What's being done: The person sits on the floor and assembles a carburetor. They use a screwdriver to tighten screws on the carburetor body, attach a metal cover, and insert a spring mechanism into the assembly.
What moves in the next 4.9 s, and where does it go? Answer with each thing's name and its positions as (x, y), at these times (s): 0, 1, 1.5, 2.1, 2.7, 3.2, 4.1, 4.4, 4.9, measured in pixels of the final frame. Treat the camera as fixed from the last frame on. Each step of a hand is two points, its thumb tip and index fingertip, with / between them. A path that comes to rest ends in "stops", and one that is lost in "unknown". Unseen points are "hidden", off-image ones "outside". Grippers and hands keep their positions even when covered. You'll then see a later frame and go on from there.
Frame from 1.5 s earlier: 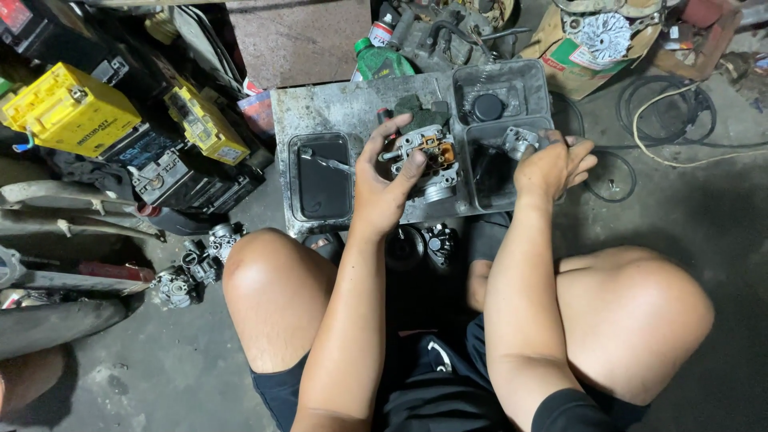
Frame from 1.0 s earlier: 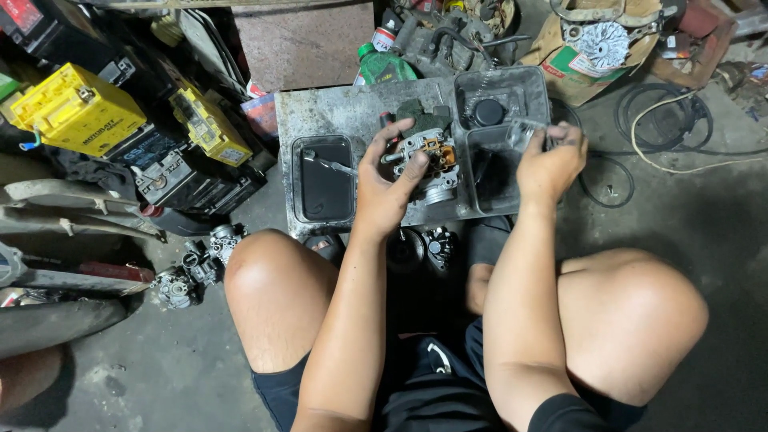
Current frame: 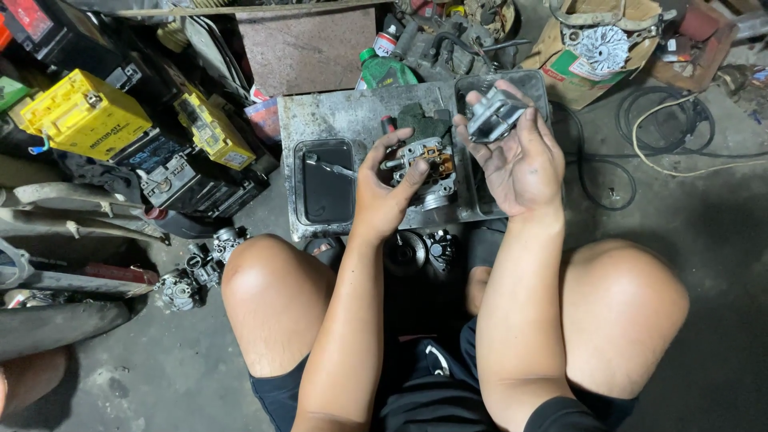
metal carburetor body: (424, 170) (418, 174) (422, 180) (425, 181) (426, 183) (424, 180) (397, 168) (396, 167) (388, 163)
silver float bowl cover: (493, 116) (466, 145) (431, 165) (428, 166) (433, 173) (428, 169) (400, 158) (399, 159) (384, 153)
left hand: (428, 165)/(409, 137) (423, 186)/(409, 134) (411, 187)/(413, 138) (415, 188)/(417, 141) (431, 202)/(417, 137) (428, 203)/(411, 140) (414, 183)/(384, 129) (401, 178)/(375, 135) (371, 168)/(363, 125)
right hand: (534, 108)/(508, 83) (446, 189)/(472, 128) (426, 210)/(431, 149) (447, 191)/(440, 155) (442, 210)/(448, 144) (428, 187)/(431, 133) (408, 165)/(404, 121) (446, 129)/(413, 119) (442, 186)/(440, 179)

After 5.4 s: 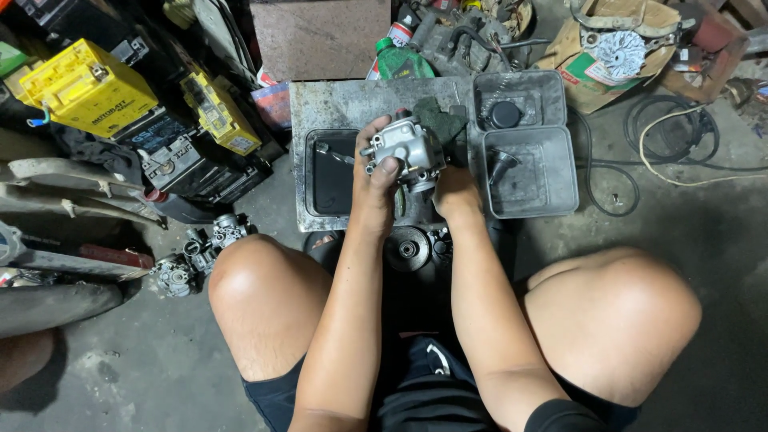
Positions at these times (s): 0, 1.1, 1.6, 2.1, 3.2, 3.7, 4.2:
metal carburetor body: (406, 156) (427, 166) (428, 166) (428, 167) (413, 161) (406, 154) (400, 150)
silver float bowl cover: (403, 146) (439, 178) (437, 182) (437, 182) (420, 153) (412, 143) (405, 137)
left hand: (390, 157)/(382, 118) (460, 197)/(408, 129) (463, 199)/(408, 127) (460, 199)/(405, 130) (426, 172)/(388, 122) (418, 160)/(381, 122) (410, 144)/(371, 127)
right hand: (448, 184)/(448, 184) (454, 168)/(451, 152) (452, 178)/(447, 166) (454, 172)/(450, 158) (449, 181)/(450, 176) (448, 166)/(453, 160) (463, 160)/(457, 147)

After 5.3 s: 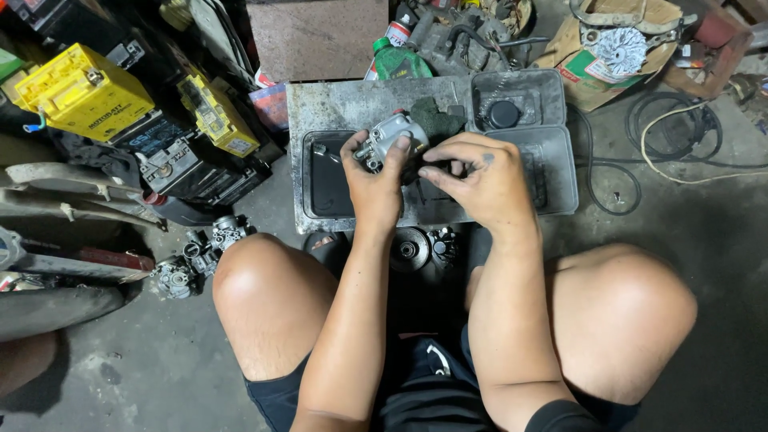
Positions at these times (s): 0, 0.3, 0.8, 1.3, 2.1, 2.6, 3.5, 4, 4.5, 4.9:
metal carburetor body: (391, 148) (390, 149) (386, 152) (378, 155) (383, 157) (399, 158) (409, 164) (410, 166) (410, 165) (417, 168)
silver float bowl cover: (397, 136) (395, 136) (389, 139) (383, 142) (389, 146) (407, 147) (415, 153) (415, 155) (413, 153) (421, 157)
red and black screwdriver: (397, 118) (397, 118) (397, 118) (401, 126) (487, 71) (467, 112) (476, 140) (481, 141) (452, 175) hidden
left hand: (402, 137)/(363, 134) (396, 140)/(361, 133) (385, 144)/(354, 134) (383, 149)/(347, 135) (392, 146)/(354, 138) (406, 160)/(375, 141) (424, 160)/(390, 149) (425, 162)/(392, 150) (425, 162)/(392, 152) (426, 175)/(394, 151)
right hand: (427, 172)/(427, 160) (457, 146)/(456, 144) (428, 172)/(431, 162) (430, 168)/(429, 164) (480, 112)/(501, 95) (451, 155)/(471, 113) (428, 153)/(475, 125) (434, 166)/(452, 138) (417, 190)/(447, 138) (459, 236)/(532, 99)

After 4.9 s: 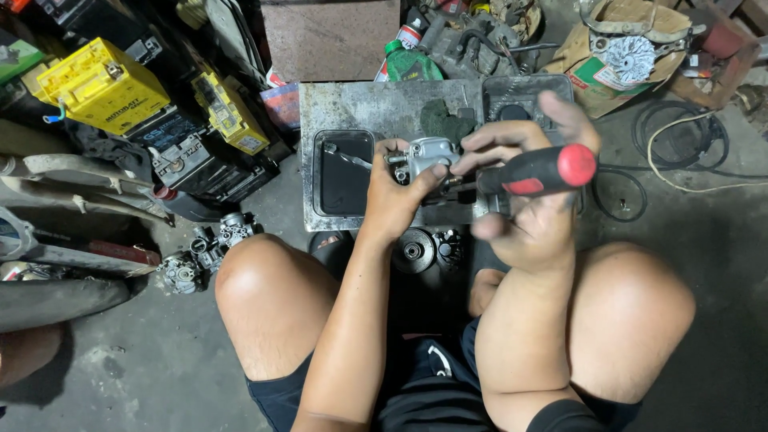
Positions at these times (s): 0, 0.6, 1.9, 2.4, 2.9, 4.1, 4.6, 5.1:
silver float bowl cover: (432, 156) (438, 161) (439, 161) (441, 162) (436, 157) (436, 154) (453, 182) (456, 183)
red and black screwdriver: (528, 173) (530, 189) (526, 189) (523, 195) (502, 183) (550, 184) (574, 188) (559, 176)
left hand: (437, 174)/(405, 150) (427, 163)/(413, 149) (428, 167)/(415, 150) (428, 165)/(417, 150) (425, 161)/(409, 148) (426, 157)/(402, 142) (447, 174)/(418, 148) (448, 177)/(421, 149)
right hand: (474, 235)/(552, 100) (504, 226)/(535, 166) (536, 215)/(553, 172) (523, 223)/(531, 179) (483, 204)/(520, 159) (498, 204)/(545, 157) (538, 210)/(586, 160) (517, 200)/(561, 150)

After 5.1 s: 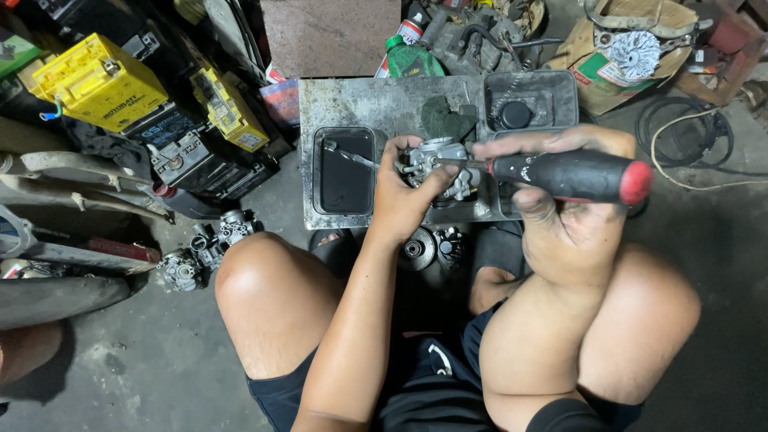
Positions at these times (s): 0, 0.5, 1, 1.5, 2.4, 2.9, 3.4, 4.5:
metal carburetor body: (439, 169) (441, 171) (442, 173) (446, 178) (451, 181) stops
silver float bowl cover: (456, 181) (459, 182) (460, 184) (465, 189) (473, 192) stops
red and black screwdriver: (562, 175) (557, 146) (535, 163) (561, 178) (577, 188) (580, 189) (581, 189) (569, 185)
left hand: (449, 175)/(421, 147) (451, 173)/(420, 150) (451, 174)/(421, 150) (456, 181)/(429, 155) (463, 181)/(434, 156) stops
right hand: (519, 199)/(564, 148) (573, 176)/(673, 110) (603, 203)/(583, 121) (545, 198)/(623, 146) (570, 219)/(616, 176) (582, 224)/(629, 176) (576, 221)/(616, 174) (569, 225)/(613, 169)

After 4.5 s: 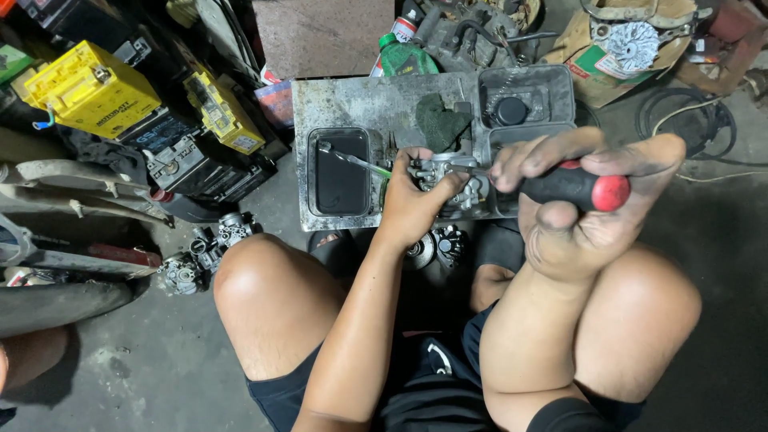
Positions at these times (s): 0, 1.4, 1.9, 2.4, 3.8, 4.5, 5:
metal carburetor body: (450, 182) (444, 176) (437, 172) (435, 170) (448, 184) (468, 131) (444, 130)
silver float bowl cover: (472, 192) (466, 187) (455, 181) (453, 180) hidden hidden hidden
red and black screwdriver: (559, 185) (556, 173) (531, 161) (536, 154) (481, 115) (553, 99) (524, 104)
left hand: (458, 180)/(428, 159) (454, 176)/(422, 158) (443, 168)/(413, 154) (442, 165)/(409, 152) (481, 212)/(431, 134) (352, 134)/(368, 162) (405, 144)/(402, 124)
right hand: (559, 225)/(604, 167) (527, 191)/(586, 161) (497, 172)/(557, 138) (495, 169)/(552, 119) (464, 170)/(460, 135) (480, 172)/(507, 123) (439, 177)/(478, 134)

